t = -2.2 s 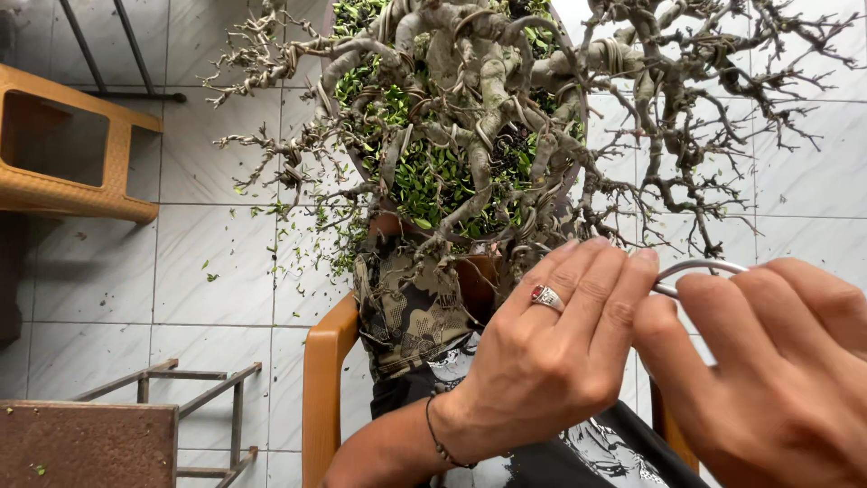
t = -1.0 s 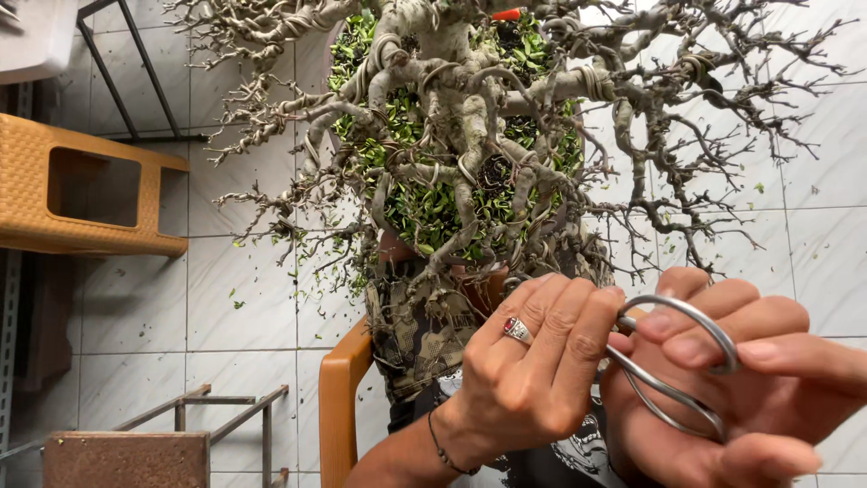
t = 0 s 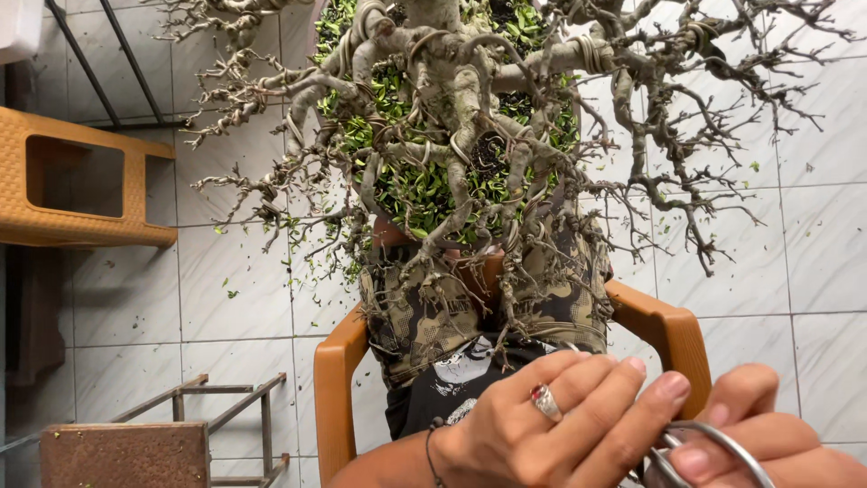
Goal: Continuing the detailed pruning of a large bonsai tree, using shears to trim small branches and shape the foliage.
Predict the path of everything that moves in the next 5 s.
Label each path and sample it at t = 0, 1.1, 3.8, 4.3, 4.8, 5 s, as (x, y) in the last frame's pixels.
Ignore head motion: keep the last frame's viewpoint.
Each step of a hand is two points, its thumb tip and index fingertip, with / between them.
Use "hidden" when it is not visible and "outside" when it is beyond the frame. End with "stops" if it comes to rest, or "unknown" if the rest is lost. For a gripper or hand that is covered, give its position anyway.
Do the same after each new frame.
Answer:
silver loop-handled bonsai shears: (671, 441) (667, 420) (641, 229) (637, 230) (630, 265) (634, 294)
left hand: (663, 416)/(674, 381) (628, 402)/(653, 371) unknown
right hand: (713, 433)/(708, 486) (824, 484)/(816, 394) (688, 301)/(644, 167) (677, 305)/(631, 172) (665, 312)/(633, 217) (676, 363)/(642, 219)

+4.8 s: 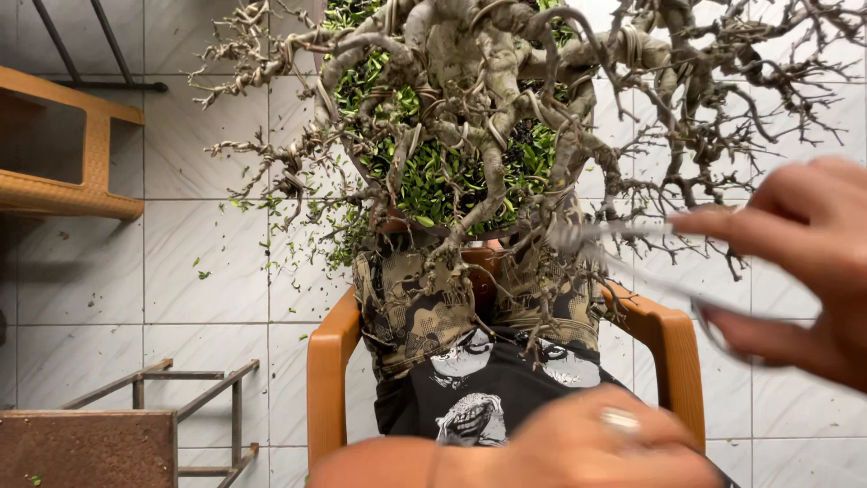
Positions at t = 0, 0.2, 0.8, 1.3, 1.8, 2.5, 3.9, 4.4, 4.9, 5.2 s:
silver loop-handled bonsai shears: (671, 264) (678, 294) (676, 216) (675, 199) (676, 194) (675, 194) hidden (611, 295) (603, 295) (602, 297)
left hand: outside/(706, 484) (566, 410)/(554, 359) (525, 347)/(544, 322) (520, 343)/(541, 319) (519, 339)/(540, 319) (517, 342)/(539, 318) (557, 336)/(561, 304) (580, 310)/(575, 281) stops
right hand: (702, 313)/(679, 217) (713, 364)/(697, 218) (714, 286)/(665, 143) (720, 266)/(657, 131) (734, 259)/(644, 131) (730, 271)/(643, 133) unknown

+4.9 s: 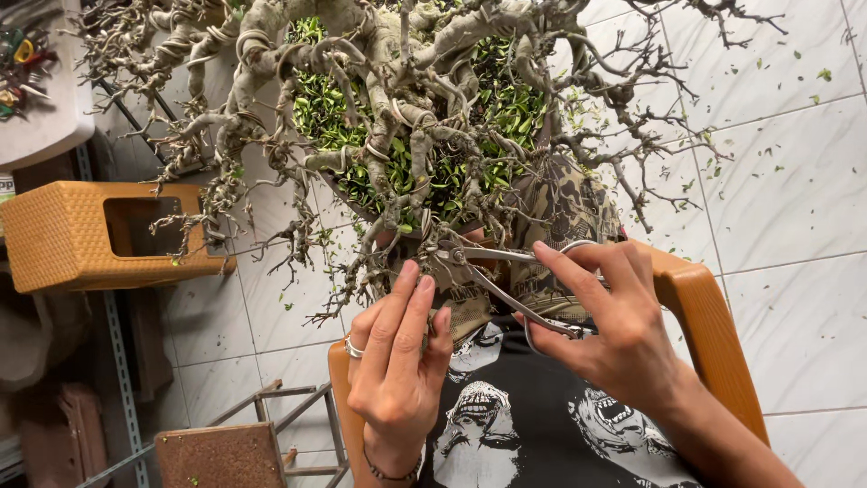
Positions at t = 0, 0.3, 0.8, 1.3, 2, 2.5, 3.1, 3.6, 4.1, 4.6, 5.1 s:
silver loop-handled bonsai shears: (522, 278) (521, 280) (515, 279) (511, 278) (501, 294) (495, 300) (514, 301) (524, 295) (511, 288) (509, 290) (583, 319)
left hand: (443, 310)/(428, 283) (442, 309)/(430, 281) (444, 306)/(431, 279) (464, 325)/(432, 301) (482, 335)/(563, 277) (451, 305)/(547, 271) (469, 316)/(561, 256) (452, 387)/(450, 374) (434, 334)/(413, 310) (434, 337)/(417, 317) (423, 336)/(412, 317)
right hand: (525, 315)/(545, 245) (518, 312)/(542, 250) (510, 312)/(541, 261) (516, 301)/(531, 264) (505, 326)/(523, 285) (501, 332)/(524, 292) (513, 327)/(540, 289) (529, 321)/(552, 278) (506, 318)/(535, 281) (504, 321)/(531, 279) (594, 334)/(600, 297)

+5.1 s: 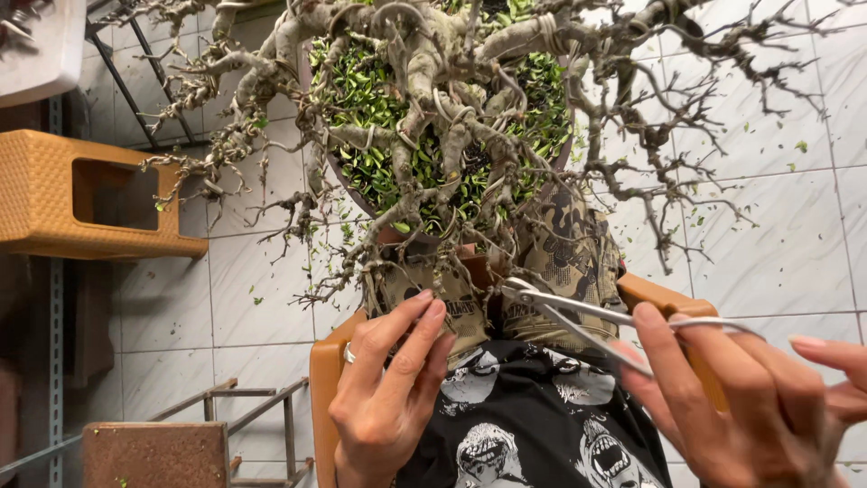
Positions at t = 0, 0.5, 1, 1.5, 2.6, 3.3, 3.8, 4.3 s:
silver loop-handled bonsai shears: (616, 332) (556, 355) (494, 342) (488, 340) (487, 330) (487, 328) stops
left hand: (446, 330)/(439, 307) (466, 352)/(423, 296) (446, 332)/(429, 305) (447, 334)/(425, 311) (444, 336)/(423, 313) (445, 338)/(427, 315) (455, 335)/(432, 313) (462, 339)/(442, 317)
right hand: (625, 349)/(640, 310) (562, 397)/(562, 331) (492, 384)/(491, 331) (483, 377)/(494, 328) (481, 370)/(492, 326) (479, 372)/(504, 318) (479, 355)/(516, 314) (485, 353)/(514, 317)

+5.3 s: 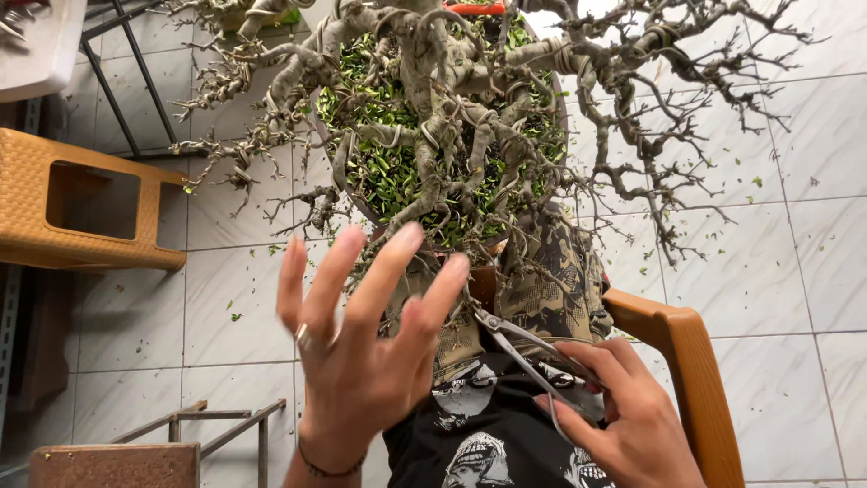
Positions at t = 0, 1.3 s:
silver loop-handled bonsai shears: (546, 367) (591, 356)
left hand: (416, 304)/(459, 267) (452, 232)/(457, 235)
right hand: (544, 404)/(554, 351) (597, 396)/(599, 339)

